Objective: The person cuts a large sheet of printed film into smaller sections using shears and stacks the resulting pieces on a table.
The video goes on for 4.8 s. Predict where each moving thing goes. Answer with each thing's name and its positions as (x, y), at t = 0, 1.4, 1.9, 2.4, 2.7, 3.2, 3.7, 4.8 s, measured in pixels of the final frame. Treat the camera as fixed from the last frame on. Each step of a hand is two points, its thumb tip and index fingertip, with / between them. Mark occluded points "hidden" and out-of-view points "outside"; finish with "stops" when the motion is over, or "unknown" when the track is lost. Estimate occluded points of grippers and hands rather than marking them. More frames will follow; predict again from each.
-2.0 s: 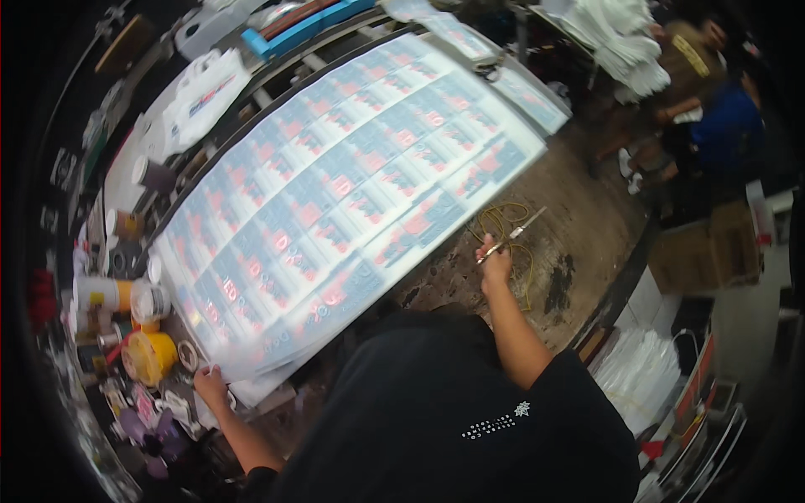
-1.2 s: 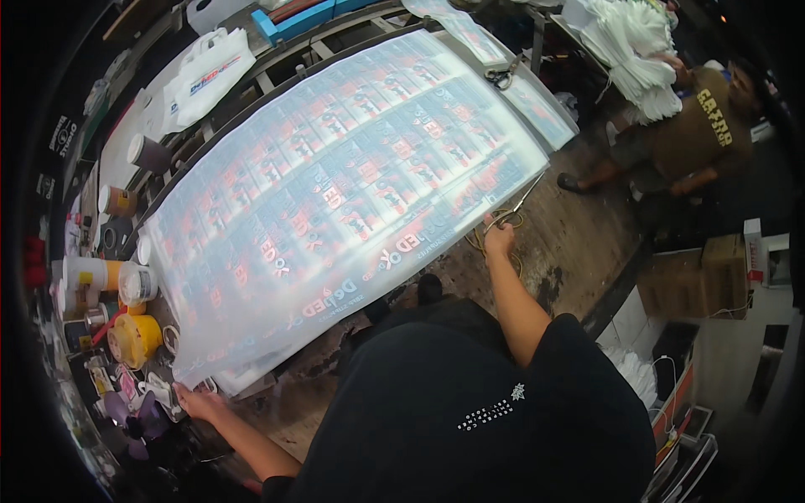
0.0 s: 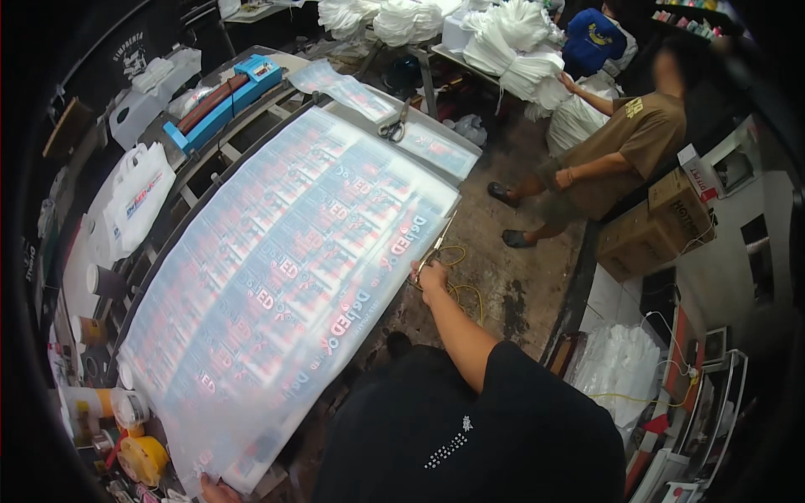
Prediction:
large metal shears: (435, 246) outside (326, 86) (356, 198) (364, 215) (346, 378) (318, 414) (311, 380)
large printed translucent film sheet: (283, 277) (165, 80) (198, 207) (225, 230) (209, 251) (225, 289) (226, 299) (226, 299)
right hand: (412, 260)/(417, 262) outside (313, 101)/(311, 101) (355, 223)/(360, 222) (365, 248)/(370, 245) (350, 404)/(358, 405) (319, 426)/(330, 438) (304, 391)/(312, 402)

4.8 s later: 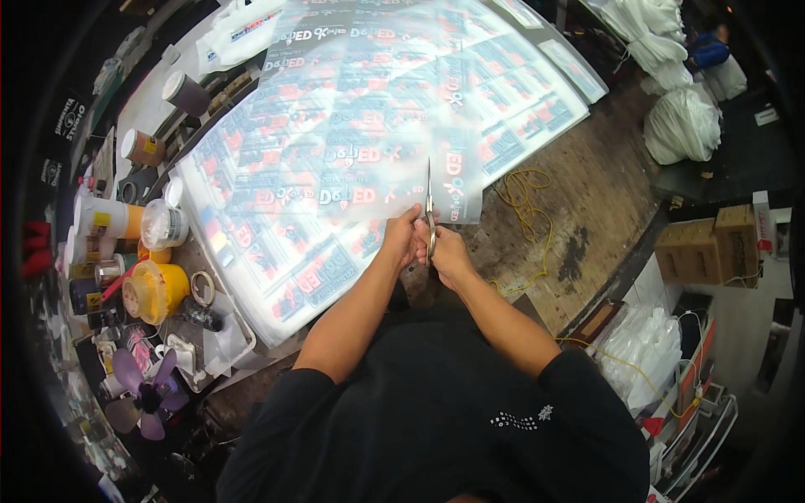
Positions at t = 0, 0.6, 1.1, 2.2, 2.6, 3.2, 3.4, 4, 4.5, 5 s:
large metal shears: (430, 209) (431, 175) (431, 139) (431, 81) (437, 69) (450, 50) (454, 45) (465, 31) (481, 22) (455, 67)
large printed translucent film sheet: (358, 107) (353, 113) hidden (340, 132) (337, 137) (343, 140) (339, 135) (345, 135) (359, 130) (332, 145)
right hand: (418, 218)/(417, 236) (419, 184)/(420, 205) (421, 140)/(423, 162) (421, 78)/(421, 95) (427, 64)/(425, 80) (438, 45)/(438, 61) (444, 40)/(442, 55) (457, 29)/(450, 34) (473, 17)/(467, 19) (461, 93)/(463, 93)

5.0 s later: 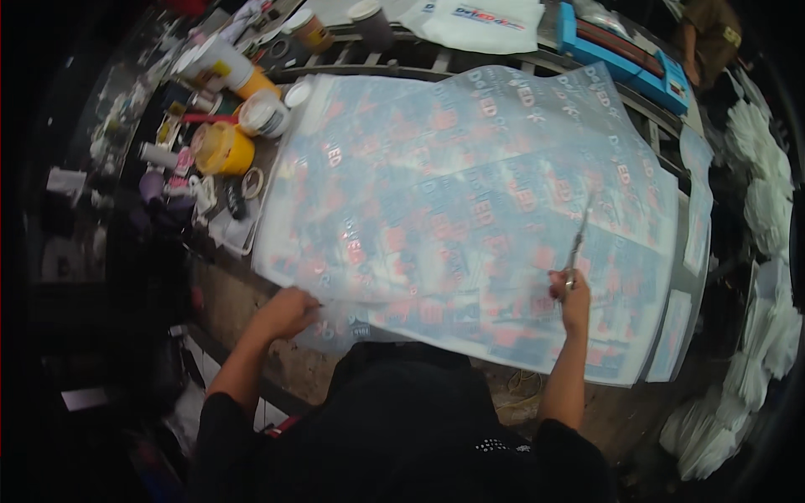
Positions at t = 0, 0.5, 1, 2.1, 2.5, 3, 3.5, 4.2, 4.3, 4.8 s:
large metal shears: (577, 245) (478, 275) (468, 317) (399, 346) (363, 339) (317, 289) (314, 275) (353, 300) (365, 324) (362, 320)
cut strip sections of printed film: (465, 296) (366, 308) (399, 259) (434, 253) (384, 248) (357, 237) (349, 233) (370, 250) (376, 243) (389, 228)
left hand: (313, 317)/(312, 311) (255, 251)/(254, 245) (265, 211)/(271, 202) (296, 206)/(303, 202) (311, 216)/(315, 220) (336, 232)/(336, 239) (335, 236)/(342, 241) (353, 255)/(354, 256) (338, 235)/(340, 233) (379, 228)/(379, 231)
right hand: (554, 272)/(557, 273) (457, 312)/(471, 307) (437, 339)/(447, 340) (381, 360)/(395, 363) (361, 357)/(359, 365) (317, 296)/(310, 313) (301, 287)/(302, 301) (337, 316)/(339, 322) (352, 347)/(349, 353) (360, 335)/(350, 346)

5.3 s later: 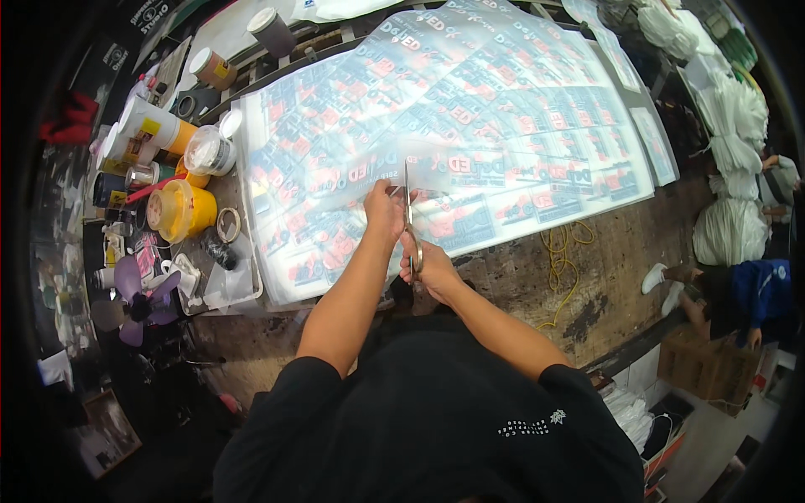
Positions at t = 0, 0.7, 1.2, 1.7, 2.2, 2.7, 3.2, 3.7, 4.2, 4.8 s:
large metal shears: (409, 224) (408, 192) (467, 227) (518, 261) (509, 255) (506, 234) (494, 227) (492, 200) (543, 211) (518, 211)
cut strip sections of printed film: (402, 170) (405, 175) (443, 165) (460, 163) (452, 164) (456, 158) (465, 174) (470, 183) (445, 189) (452, 202)
left hand: (390, 176)/(394, 177) (391, 186)/(406, 188) (429, 181)/(419, 177) (438, 166)/(437, 163) (464, 170)/(459, 173) (459, 167)/(456, 173) (465, 179)/(472, 183) (458, 195)/(469, 202) (427, 195)/(424, 195) (391, 204)/(390, 194)
right hand: (406, 232)/(405, 255) (405, 208)/(403, 225) (461, 258)/(464, 271) (516, 282)/(508, 297) (509, 270)/(495, 289) (500, 240)/(484, 266) (478, 240)/(473, 261) (478, 208)/(468, 229) (527, 216)/(528, 221) (501, 227)/(494, 222)

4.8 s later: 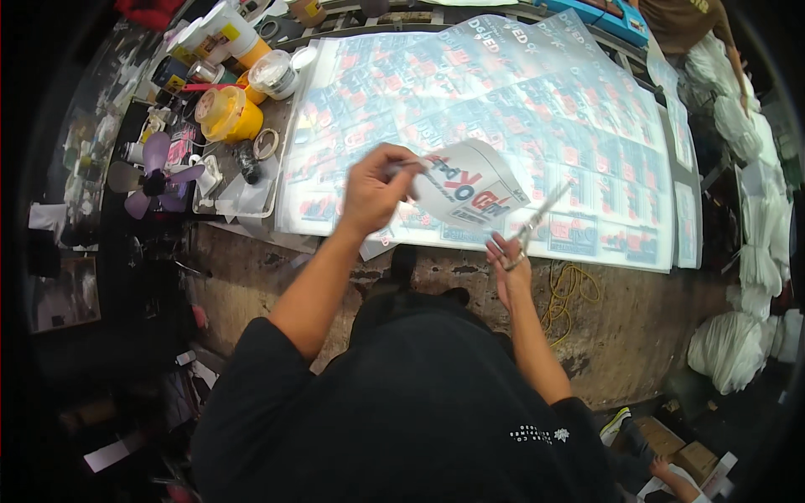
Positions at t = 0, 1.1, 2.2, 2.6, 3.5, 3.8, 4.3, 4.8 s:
large metal shears: (531, 226) (477, 249) (534, 262) (561, 212) stops
cut strip sections of printed film: (468, 185) (422, 123) (496, 228) (377, 229) (413, 186) (444, 184) (445, 184) (467, 188)
left hand: (413, 166)/(415, 157) (446, 140)/(450, 122) (503, 255)/(500, 232) (381, 255)/(374, 232) (332, 163)/(327, 148) (321, 177)/(289, 150) (319, 169)/(298, 148) (308, 176)/(293, 151)
right hand: (510, 237)/(506, 232) (456, 284)/(460, 278) (516, 268)/(506, 275) (546, 233)/(555, 233) (439, 187)/(452, 184) (455, 191)/(486, 187) (465, 191)/(494, 182) (490, 200)/(503, 184)

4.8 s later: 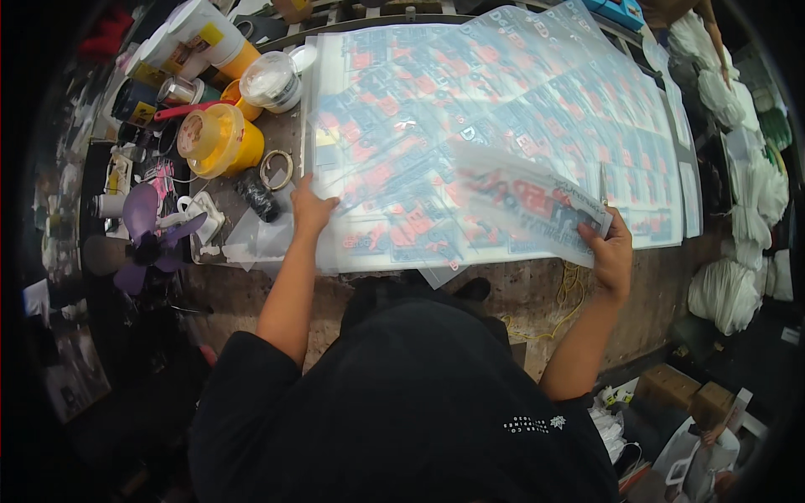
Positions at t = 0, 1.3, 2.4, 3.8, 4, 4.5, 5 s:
large metal shears: (604, 199) (604, 199) (604, 199) (604, 199) (604, 199) (597, 205) (611, 224)
cut strip sections of printed film: (535, 201) (591, 227) (713, 207) (692, 195) stops
left hand: (334, 199)/(310, 171) (642, 223)/(643, 213) (745, 200)/(757, 192) (754, 357)/(756, 350) (702, 315)/(709, 308) (418, 258)/(419, 270) (302, 257)/(306, 251)
right hand: (580, 224)/(587, 206) (634, 268)/(634, 248) (723, 253)/(722, 241) (674, 201)/(679, 195) (635, 214)/(638, 204) (583, 228)/(591, 221) (596, 241)/(601, 235)

